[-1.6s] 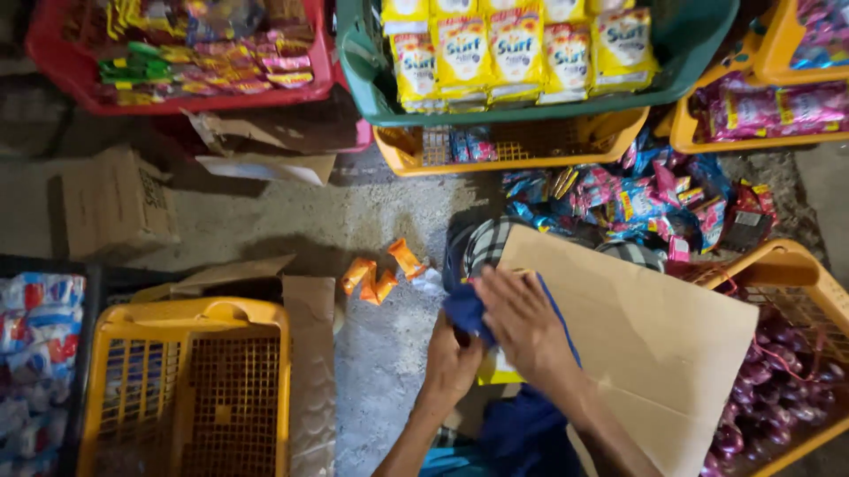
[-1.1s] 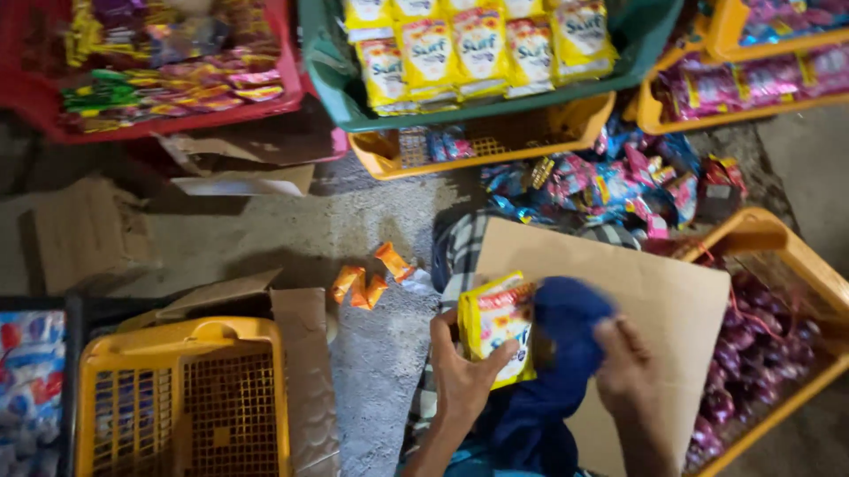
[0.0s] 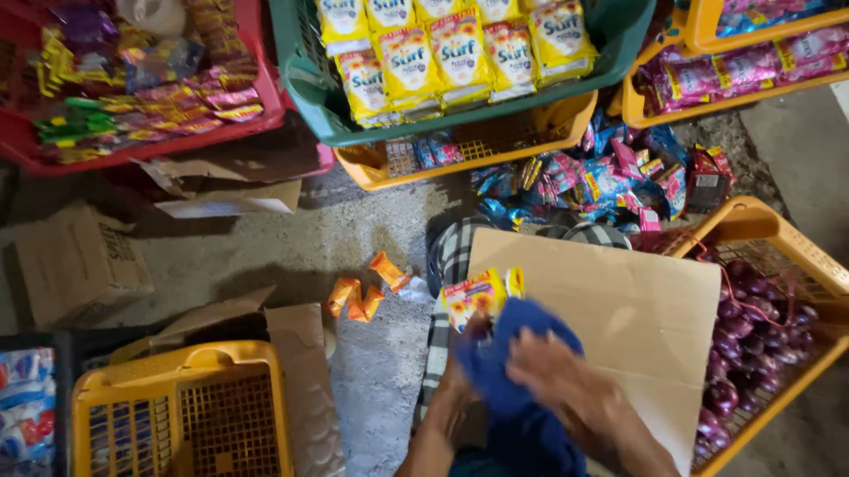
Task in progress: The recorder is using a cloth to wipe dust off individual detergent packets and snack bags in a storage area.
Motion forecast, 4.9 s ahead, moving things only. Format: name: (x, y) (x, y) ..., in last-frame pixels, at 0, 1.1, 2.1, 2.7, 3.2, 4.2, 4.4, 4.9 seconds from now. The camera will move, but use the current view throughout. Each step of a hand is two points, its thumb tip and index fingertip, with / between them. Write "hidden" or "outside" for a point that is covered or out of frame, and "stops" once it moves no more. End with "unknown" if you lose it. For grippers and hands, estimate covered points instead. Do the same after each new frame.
blue cloth: (520, 378) (542, 349) (564, 348) (522, 333) (534, 286) (529, 318) (520, 332) (519, 317)
yellow Surf detergent packet: (480, 311) (527, 346) (500, 292) (495, 310) (468, 312) (475, 337) (453, 319) (463, 334)
left hand: (480, 313)/(492, 297) (518, 324)/(512, 302) (482, 304)/(474, 294) (470, 298)/(473, 290) (474, 310)/(475, 302) (472, 324)/(476, 303) (452, 314)/(466, 299) (438, 302)/(465, 296)
right hand: (536, 398)/(509, 373) (573, 308)/(560, 272) (567, 283)/(580, 270) (485, 264)/(487, 221) (475, 301)/(470, 255) (489, 358)/(480, 311) (492, 410)/(475, 365) (502, 361)/(495, 309)

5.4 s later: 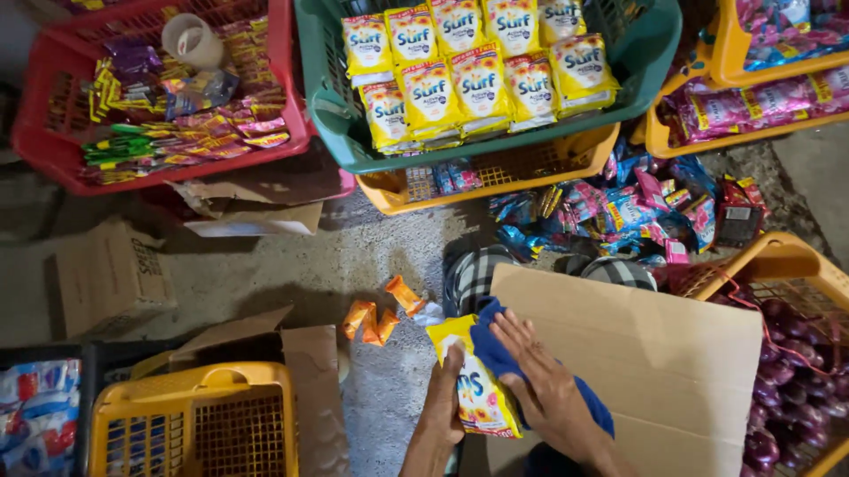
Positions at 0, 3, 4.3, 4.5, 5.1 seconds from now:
blue cloth: (531, 371) (546, 352) hidden hidden hidden
yellow Surf detergent packet: (474, 378) (443, 309) (372, 122) (375, 122) (385, 137)
left hand: (453, 351)/(465, 340) (443, 335)/(431, 320) (402, 165)/(360, 137) (398, 163)/(357, 149) (410, 165)/(381, 169)
right hand: (503, 374)/(495, 326) (565, 337)/(549, 327) unknown

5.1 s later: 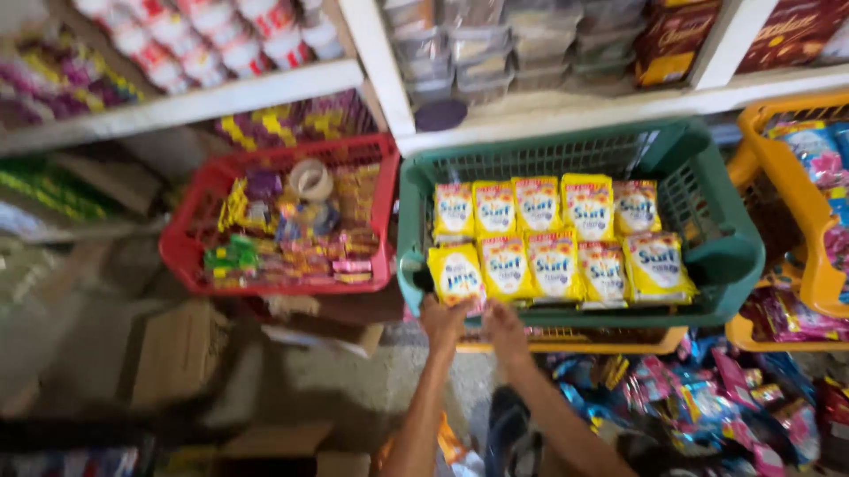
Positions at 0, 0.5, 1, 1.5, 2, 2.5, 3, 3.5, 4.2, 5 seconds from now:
yellow Surf detergent packet: (456, 276) (430, 285) (467, 312) (454, 292) (449, 262) (455, 249) (460, 265) stops
small orange packet: (443, 416) (443, 416) (443, 416) (443, 416) (443, 416) (443, 416) (443, 416) (443, 416) (433, 414) outside
left hand: (474, 299)/(446, 297) (431, 297)/(411, 288) (429, 312)/(440, 303) (456, 301)/(434, 282) (450, 271)/(436, 254) (466, 271)/(447, 248) (412, 445)/(396, 437) (437, 432)/(417, 415) (469, 417)/(448, 403) (449, 466)/(464, 452)
right hand: (488, 316)/(487, 306) (484, 310)/(489, 293) (497, 302)/(495, 295) (491, 306)/(488, 288) (478, 308)/(485, 283) (489, 300)/(484, 285) (464, 317)/(457, 312) (456, 340)/(450, 335) (457, 349)/(449, 341) unknown

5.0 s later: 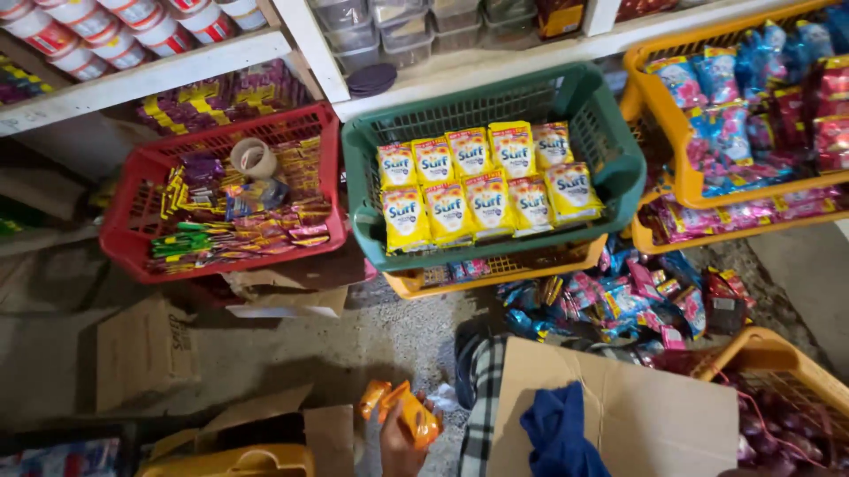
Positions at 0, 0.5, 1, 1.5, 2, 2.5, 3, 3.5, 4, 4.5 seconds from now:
blue cloth: (560, 431) (560, 431) (560, 431) outside outside (557, 474) (534, 449) (546, 460) (527, 476) (524, 465)
small orange packet: (415, 416) (416, 466) (414, 447) (433, 449) (463, 436) (476, 442) (490, 448) (505, 455) hidden hidden
left hand: (395, 408)/(408, 394) (394, 442)/(403, 425) (388, 432)/(397, 415) (394, 435)/(429, 409) (432, 417)/(471, 404) (481, 443)/(534, 430) (473, 440)/(525, 426) (504, 447)/(504, 422) (517, 455)/(525, 451) (515, 444)/(513, 435)

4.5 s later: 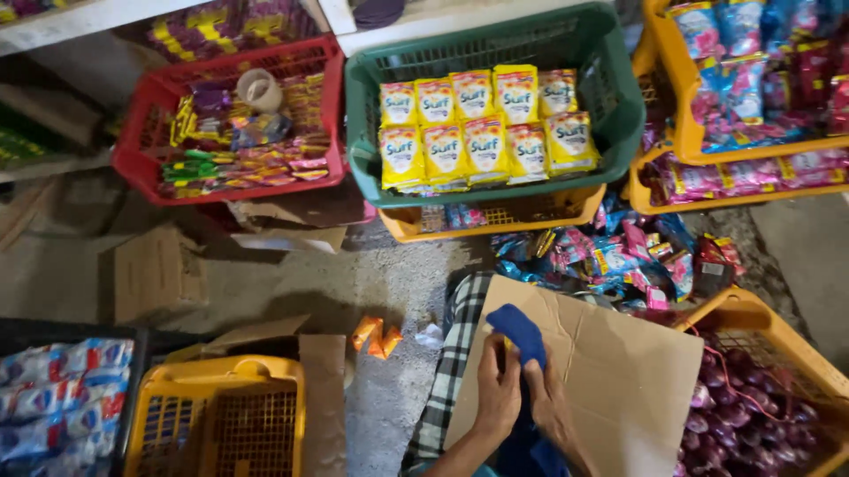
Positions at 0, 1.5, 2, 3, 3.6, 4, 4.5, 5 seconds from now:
blue cloth: (527, 378) (513, 375) (528, 396) (533, 379) (515, 396) (537, 388) (548, 384) (538, 402)
small orange packet: hidden hidden (510, 359) (510, 345) (499, 349) (513, 329) (493, 335) (510, 365)
left hand: (516, 346)/(515, 340) (487, 334)/(501, 331) (540, 375)/(514, 346) (517, 345)/(518, 333) (480, 320)/(501, 315) (507, 343)/(508, 326) (485, 341)/(489, 330) (514, 377)/(510, 363)
right hand: (535, 360)/(537, 339) (516, 354)/(519, 324) (526, 342)/(525, 338) (542, 332)/(520, 334) (518, 371)/(512, 358) (542, 354)/(540, 337) (569, 346)/(564, 337) (533, 340)/(508, 342)

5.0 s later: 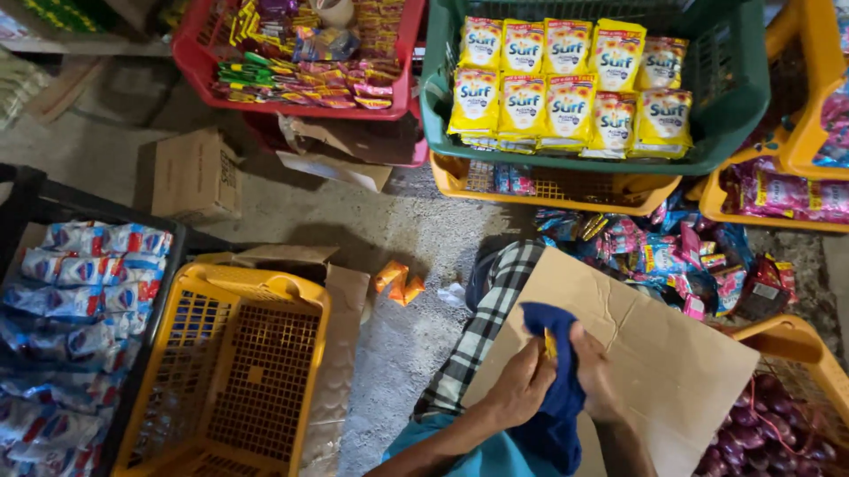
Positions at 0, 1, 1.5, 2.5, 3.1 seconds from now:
blue cloth: (557, 384) (555, 364) (566, 389) (570, 372) (562, 368)
small orange packet: (548, 344) (515, 320) (558, 349) (563, 331) (554, 328)
left hand: (552, 357)/(547, 343) (506, 316)/(514, 315) (567, 369)/(553, 337) (560, 356)/(565, 355) (556, 352)/(542, 336)
right hand: (575, 325)/(545, 321) (590, 326)/(553, 305) (597, 326)/(593, 319) (608, 312)/(571, 299) (592, 324)/(583, 310)

